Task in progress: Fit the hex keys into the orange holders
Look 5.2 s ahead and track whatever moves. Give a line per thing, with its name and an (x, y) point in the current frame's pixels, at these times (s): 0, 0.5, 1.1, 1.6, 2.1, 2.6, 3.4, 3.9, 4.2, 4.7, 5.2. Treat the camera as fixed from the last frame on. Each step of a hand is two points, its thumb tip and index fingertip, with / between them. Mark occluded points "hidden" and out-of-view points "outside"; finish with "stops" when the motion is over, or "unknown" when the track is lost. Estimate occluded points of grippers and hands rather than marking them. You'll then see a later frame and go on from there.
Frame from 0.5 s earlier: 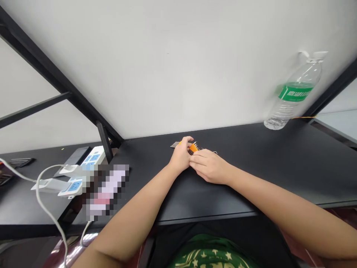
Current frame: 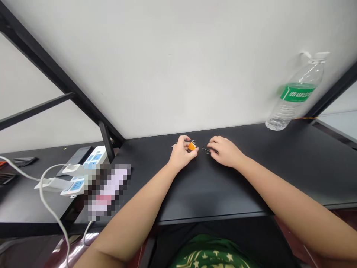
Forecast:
orange holder with hex keys: (191, 146) (195, 148) (197, 149) stops
left hand: (198, 150)/(190, 142) (201, 154)/(194, 143) (202, 155)/(196, 144) (202, 158)/(201, 147) (203, 157)/(198, 146) (204, 157)/(199, 145) (201, 156)/(198, 142) (202, 157)/(199, 142) (202, 158)/(200, 144) (204, 159)/(202, 144) (204, 156)/(200, 144)
right hand: (212, 150)/(207, 150) (217, 153)/(216, 154) (210, 153)/(206, 155) (208, 154)/(204, 159) (206, 152)/(205, 156) (206, 153)/(208, 152) (213, 154)/(212, 157) (211, 153)/(211, 157) (212, 153)/(210, 157) (207, 155)/(205, 158) (207, 153)/(203, 157)

